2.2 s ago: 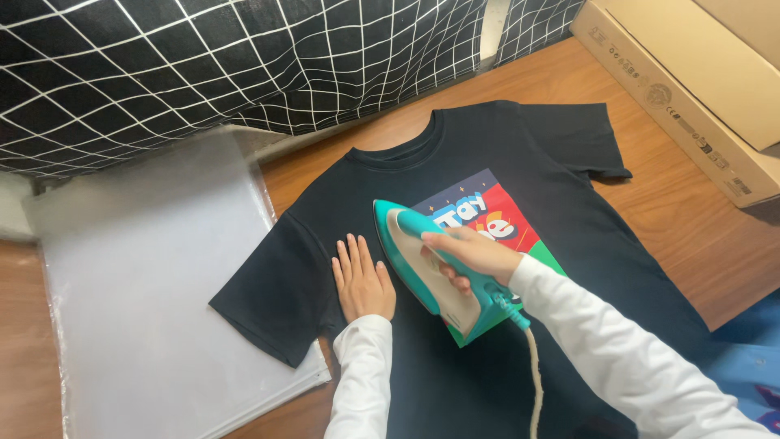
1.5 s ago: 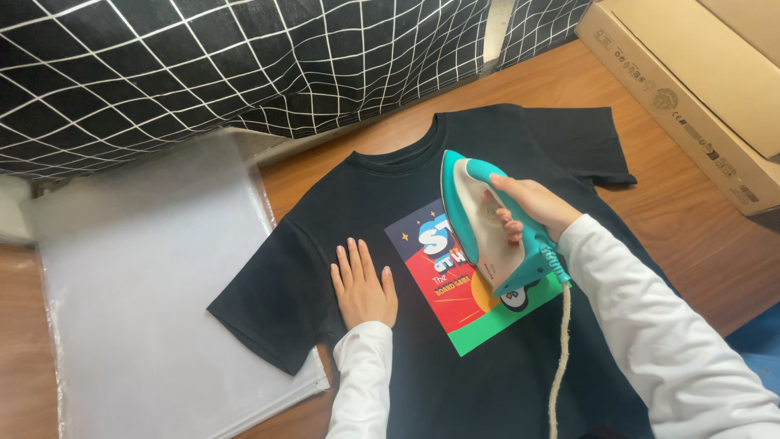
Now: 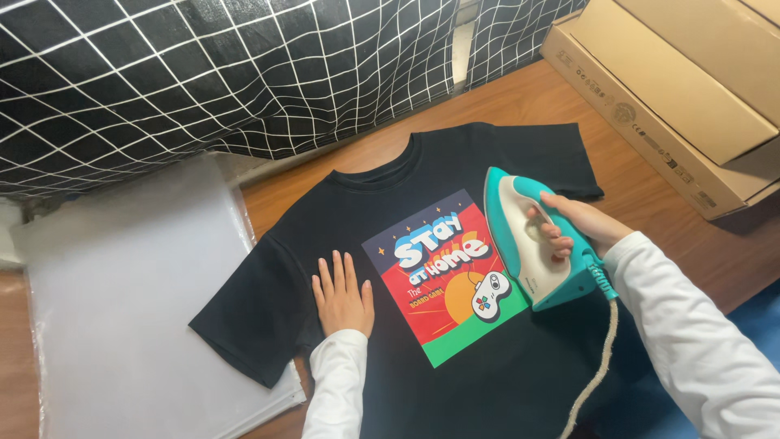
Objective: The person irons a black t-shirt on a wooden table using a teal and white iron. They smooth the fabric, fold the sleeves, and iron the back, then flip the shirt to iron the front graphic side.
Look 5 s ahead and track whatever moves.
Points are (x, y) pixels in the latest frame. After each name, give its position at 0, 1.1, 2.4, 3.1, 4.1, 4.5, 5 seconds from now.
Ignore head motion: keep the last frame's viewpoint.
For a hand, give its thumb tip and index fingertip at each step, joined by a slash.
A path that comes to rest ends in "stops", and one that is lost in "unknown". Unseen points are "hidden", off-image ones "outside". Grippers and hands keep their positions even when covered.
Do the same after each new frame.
teal and white iron: (539, 239) (475, 206) (553, 259) (485, 188) (391, 262) (338, 265) (345, 260)
left hand: (368, 282)/(348, 256) (372, 270)/(346, 243) (372, 268)/(347, 241) (372, 269)/(347, 243) (282, 300)/(269, 280) (281, 313)/(267, 290) (289, 317)/(268, 293)
right hand: (537, 195)/(528, 216) (469, 170)/(471, 189) (561, 222)/(547, 245) (489, 138)/(480, 158) (378, 231)/(382, 247) (311, 234)/(320, 252) (321, 221)/(328, 237)

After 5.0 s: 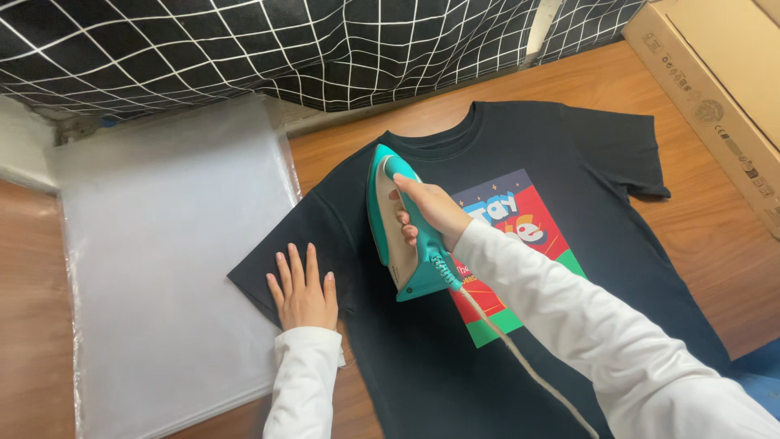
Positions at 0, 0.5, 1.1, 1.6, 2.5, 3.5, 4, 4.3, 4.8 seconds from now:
teal and white iron: (408, 224) (406, 248) (409, 356) (463, 318) (477, 294) (541, 300) (555, 250) (614, 274) (674, 323)
left hand: (331, 276)/(311, 248) (327, 276)/(310, 248) (327, 273)/(310, 244) (328, 271)/(312, 245) (416, 275)/(399, 244) (437, 252)/(413, 225) stops
right hand: (392, 179)/(392, 198) (390, 209)/(390, 229) (391, 327)/(392, 347) (473, 277)/(461, 289) (482, 251)/(470, 263) (547, 258)/(528, 268) (566, 202)/(548, 215) (635, 230)/(609, 241) (688, 289)/(660, 302)

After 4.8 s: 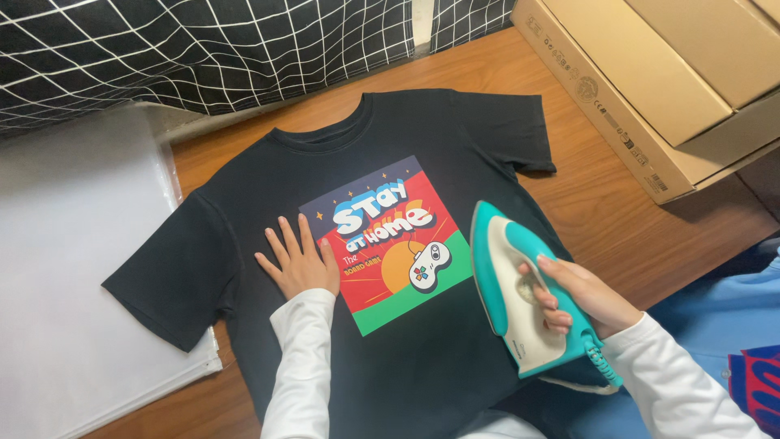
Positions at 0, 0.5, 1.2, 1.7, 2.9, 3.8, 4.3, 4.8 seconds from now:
teal and white iron: (529, 293) (487, 219) (546, 284) (539, 300) (562, 318) (480, 308) (459, 377) (402, 309)
left hand: (324, 243)/(301, 218) (323, 243)/(300, 218) (323, 244)/(299, 217) (325, 243)/(300, 217) (323, 241)/(297, 217) (328, 248)/(308, 223) (324, 256)/(311, 228) (286, 287)/(273, 250)
right hand: (537, 257)/(519, 273) (479, 182)/(479, 198) (552, 255)/(538, 275) (548, 273)/(530, 293) (572, 300)/(581, 321) (482, 286)/(474, 300) (483, 398)/(490, 400) (399, 279)/(405, 296)

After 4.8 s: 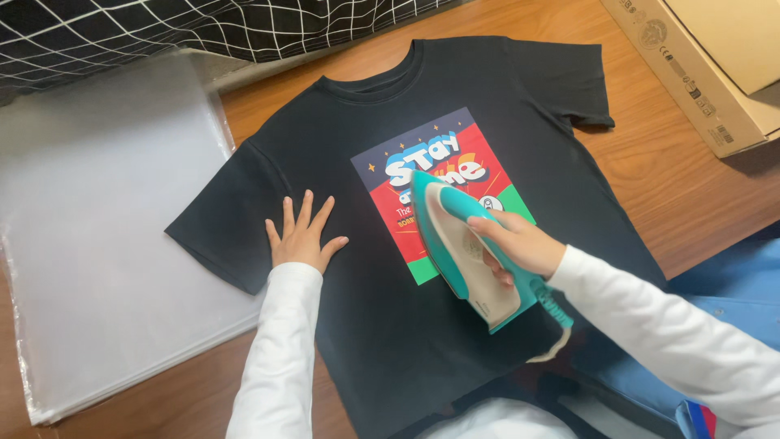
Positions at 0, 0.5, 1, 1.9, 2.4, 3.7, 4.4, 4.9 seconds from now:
teal and white iron: (472, 251) (465, 326) (434, 282) (421, 347) (440, 352) (463, 364) (567, 319) (447, 294)
left hand: (346, 233)/(330, 198) (346, 235)/(330, 199) (276, 225)/(268, 206) (273, 223)/(272, 206) (233, 219)/(244, 198) (343, 237)/(330, 210) (341, 237)/(333, 209) (352, 232)/(334, 206)
right hand: (469, 222)/(473, 239) (474, 349)/(488, 352) (428, 261)/(439, 278) (437, 383)/(453, 369) (453, 375)/(476, 370) (457, 373)/(484, 380) (587, 295)/(583, 319) (445, 281)/(442, 284)

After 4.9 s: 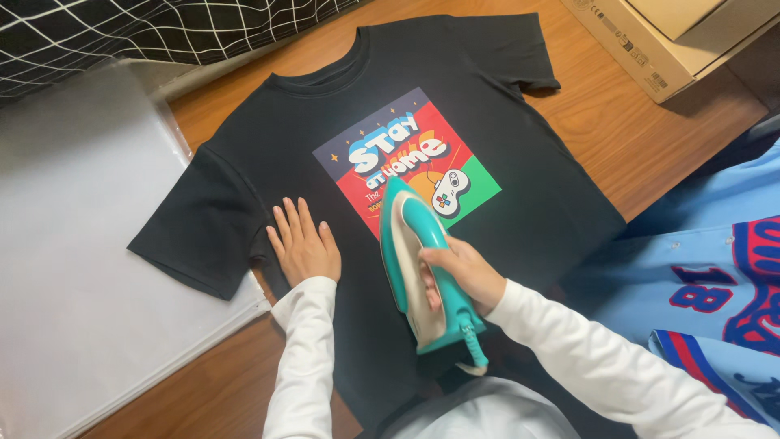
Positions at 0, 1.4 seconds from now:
teal and white iron: (424, 266) (543, 233)
right hand: (420, 253)/(418, 258) (559, 213)/(541, 230)

